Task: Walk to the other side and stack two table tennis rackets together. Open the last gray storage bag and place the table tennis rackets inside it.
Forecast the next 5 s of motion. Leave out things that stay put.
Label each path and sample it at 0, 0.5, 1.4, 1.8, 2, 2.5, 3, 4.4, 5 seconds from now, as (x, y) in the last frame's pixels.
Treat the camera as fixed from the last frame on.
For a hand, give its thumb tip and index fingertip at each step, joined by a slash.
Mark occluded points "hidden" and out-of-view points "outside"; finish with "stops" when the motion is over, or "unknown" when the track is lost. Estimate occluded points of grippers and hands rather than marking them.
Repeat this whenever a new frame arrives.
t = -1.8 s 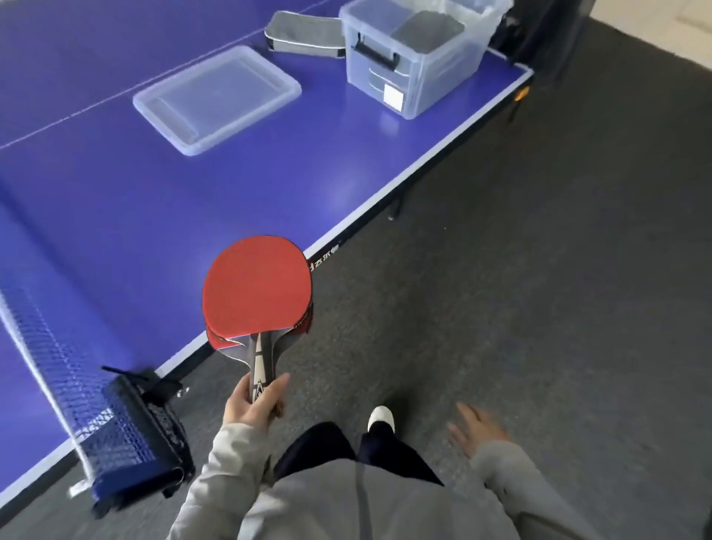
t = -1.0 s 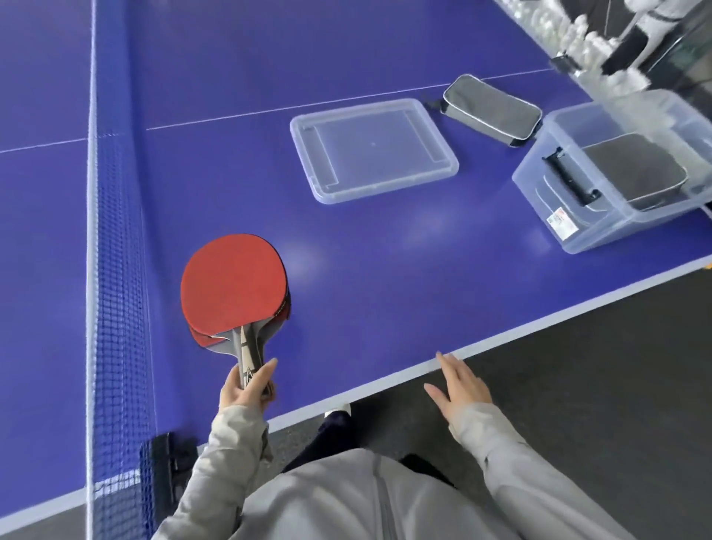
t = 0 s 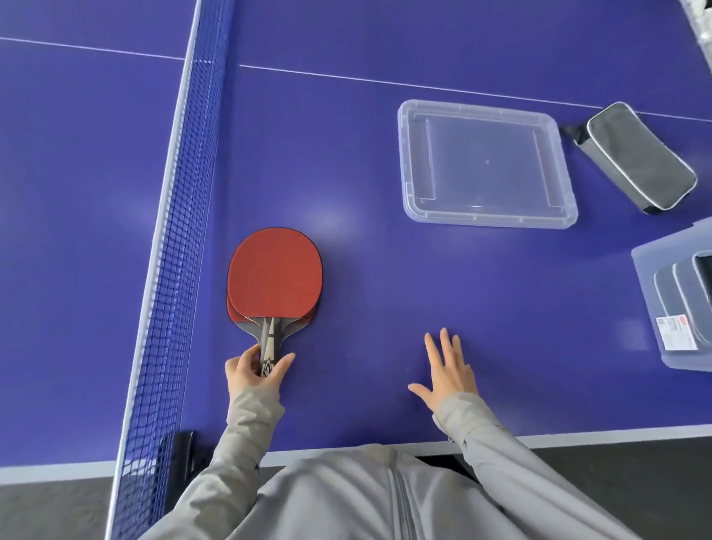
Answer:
gray zippered racket bag: (637, 157) (637, 157) (637, 157) (637, 157) (637, 157) (637, 157) (637, 157) (619, 197) (513, 322)
left hand: (290, 354)/(266, 347) (292, 354)/(268, 351) (415, 429)/(365, 396) (663, 426)/(643, 369) outside/(703, 342) outside outside/(698, 219) (698, 175)/(666, 173) (562, 319)/(525, 292)
right hand: (411, 381)/(430, 332) (413, 381)/(431, 334) (581, 455)/(611, 420) outside outside outside outside outside (592, 256)/(582, 254)

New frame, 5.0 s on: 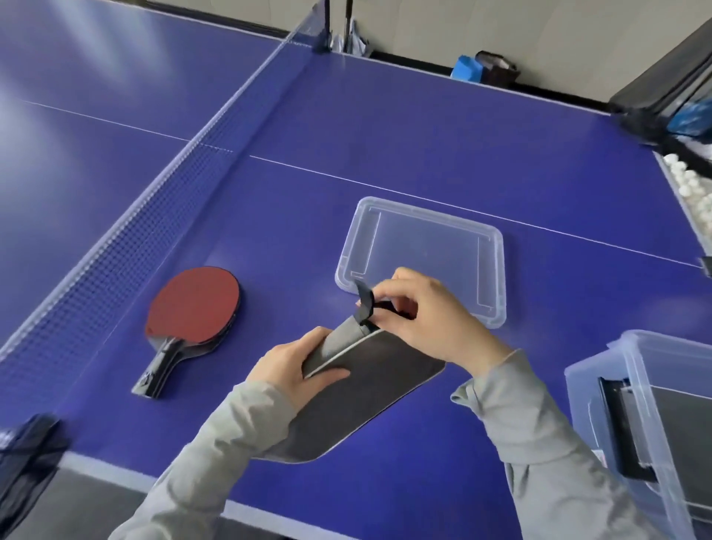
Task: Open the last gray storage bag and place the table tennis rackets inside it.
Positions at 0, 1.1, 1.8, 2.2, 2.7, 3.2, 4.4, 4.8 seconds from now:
gray zippered racket bag: (350, 384) (306, 322) (378, 387) (391, 365) (384, 398) (352, 404) (344, 399) (344, 399)
left hand: (350, 373)/(339, 344) (252, 302)/(249, 310) (326, 341)/(328, 349) (415, 379)/(392, 339) (364, 392)/(364, 356) (253, 393)/(259, 353) (176, 368)/(158, 380) (184, 369)/(166, 387)
right hand: (363, 310)/(360, 308) (402, 409)/(404, 421) (458, 378)/(421, 372) (400, 425)/(402, 386) (397, 438)/(406, 391) (442, 462)/(464, 418) (402, 452)/(423, 416) (415, 466)/(434, 427)

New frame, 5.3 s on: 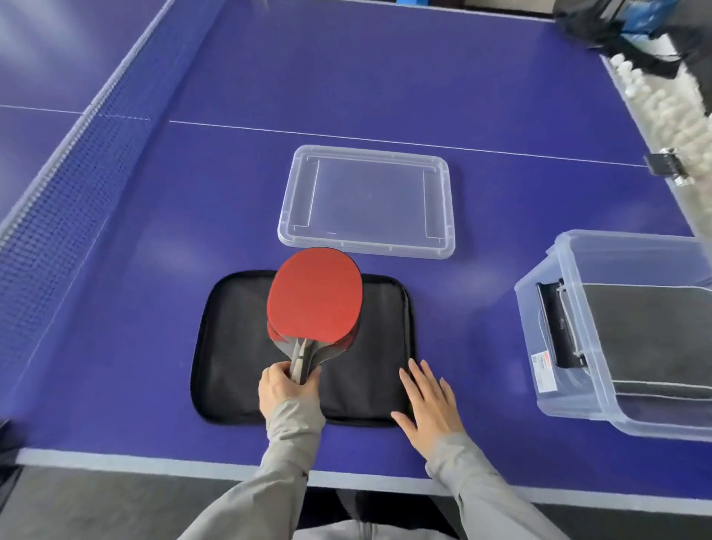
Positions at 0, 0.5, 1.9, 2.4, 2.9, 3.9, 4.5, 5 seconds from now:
stacked red table tennis rackets: (314, 308) (363, 328) (366, 331) hidden hidden hidden hidden hidden
gray zippered racket bag: (303, 349) (303, 349) (307, 346) (357, 335) (368, 348) (381, 322) (348, 301) (354, 319)
left hand: (319, 366)/(300, 373) (371, 381)/(347, 385) (202, 418)/(196, 385) (381, 426)/(389, 373) (338, 337)/(312, 327) (368, 318)/(338, 322) (338, 302)/(307, 318) (333, 319)/(307, 304)
right hand: (395, 405)/(402, 364) (398, 410)/(405, 370) (401, 414)/(405, 369) (385, 346)/(388, 343) (412, 362)/(424, 353) (408, 393)/(424, 393) (413, 373)/(408, 383) (453, 329)/(453, 329)

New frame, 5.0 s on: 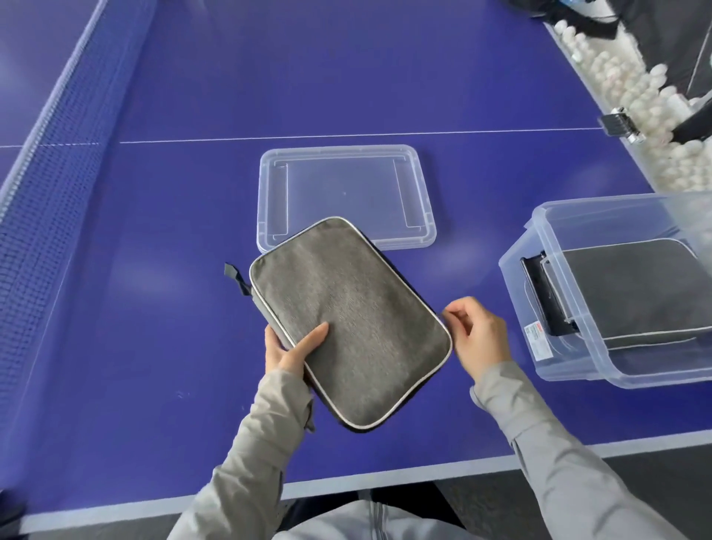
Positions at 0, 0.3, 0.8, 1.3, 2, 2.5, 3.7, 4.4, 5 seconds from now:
gray zippered racket bag: (349, 322) (353, 350) (332, 364) (311, 307) (439, 365) (650, 450) (628, 282) (608, 285) (612, 282)
left hand: (329, 327)/(300, 314) (329, 366)/(313, 311) (320, 375)/(315, 308) (283, 321)/(274, 306) (313, 318)/(332, 310) (625, 484)/(563, 397) (649, 291)/(582, 257) (607, 301)/(550, 271) (621, 303)/(557, 269)
right hand: (447, 316)/(447, 316) (436, 268)/(434, 268) (349, 278)/(346, 278) (380, 344)/(408, 321) (565, 418)/(559, 380) outside outside outside outside

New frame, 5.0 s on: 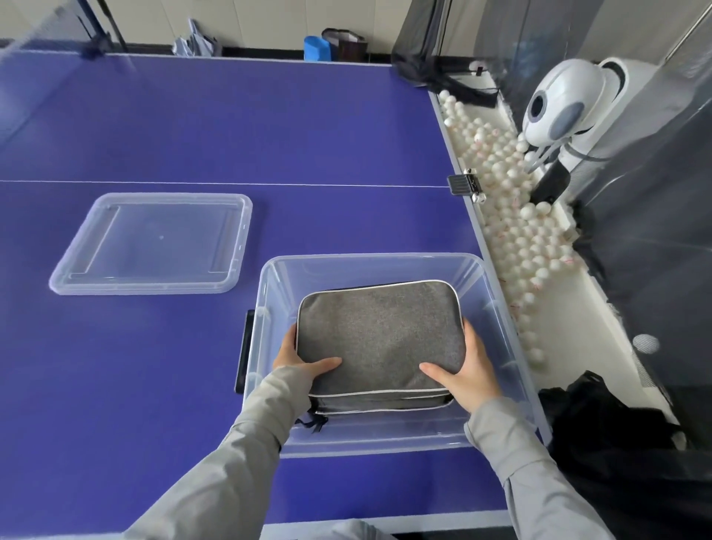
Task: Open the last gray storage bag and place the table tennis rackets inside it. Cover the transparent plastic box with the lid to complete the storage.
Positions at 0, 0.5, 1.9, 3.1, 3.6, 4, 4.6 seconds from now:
transparent plastic lid: (156, 243) (156, 243) (156, 243) (150, 223) (298, 270) (375, 322) (381, 343)
left hand: (342, 363)/(306, 324) (353, 377)/(304, 340) (57, 276)/(23, 269) (58, 258)/(35, 267) (192, 314)/(156, 312) (276, 367)/(234, 358) (288, 389)/(245, 378)
right hand: (420, 365)/(455, 315) (426, 370)/(461, 327) (212, 266)/(241, 257) (211, 239)/(249, 225) (390, 305)/(428, 285) (475, 363)/(511, 338) (485, 384)/(521, 358)

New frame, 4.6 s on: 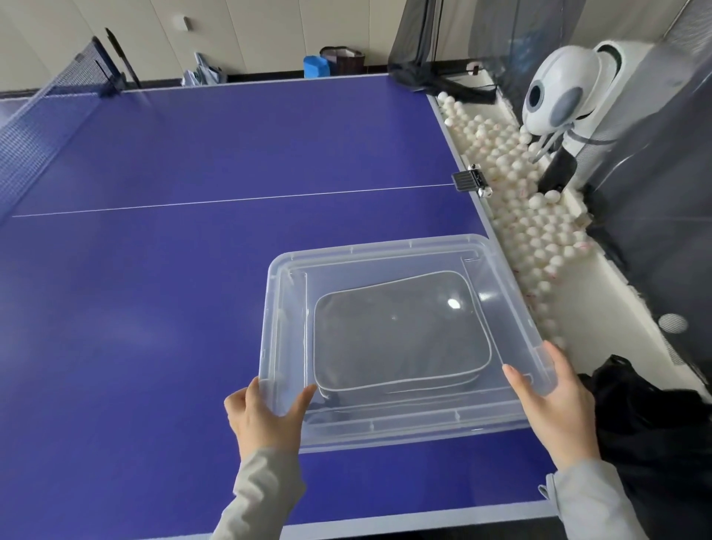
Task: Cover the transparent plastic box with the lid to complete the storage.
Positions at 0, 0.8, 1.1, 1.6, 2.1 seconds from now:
left hand: (311, 384)/(270, 376) (316, 392)/(259, 376) (298, 358)/(240, 351) (307, 358)/(272, 361) (308, 360)/(267, 345)
right hand: (506, 369)/(541, 342) (509, 380)/(545, 352) (505, 337)/(542, 314) (494, 327)/(529, 325) (494, 331)/(538, 312)

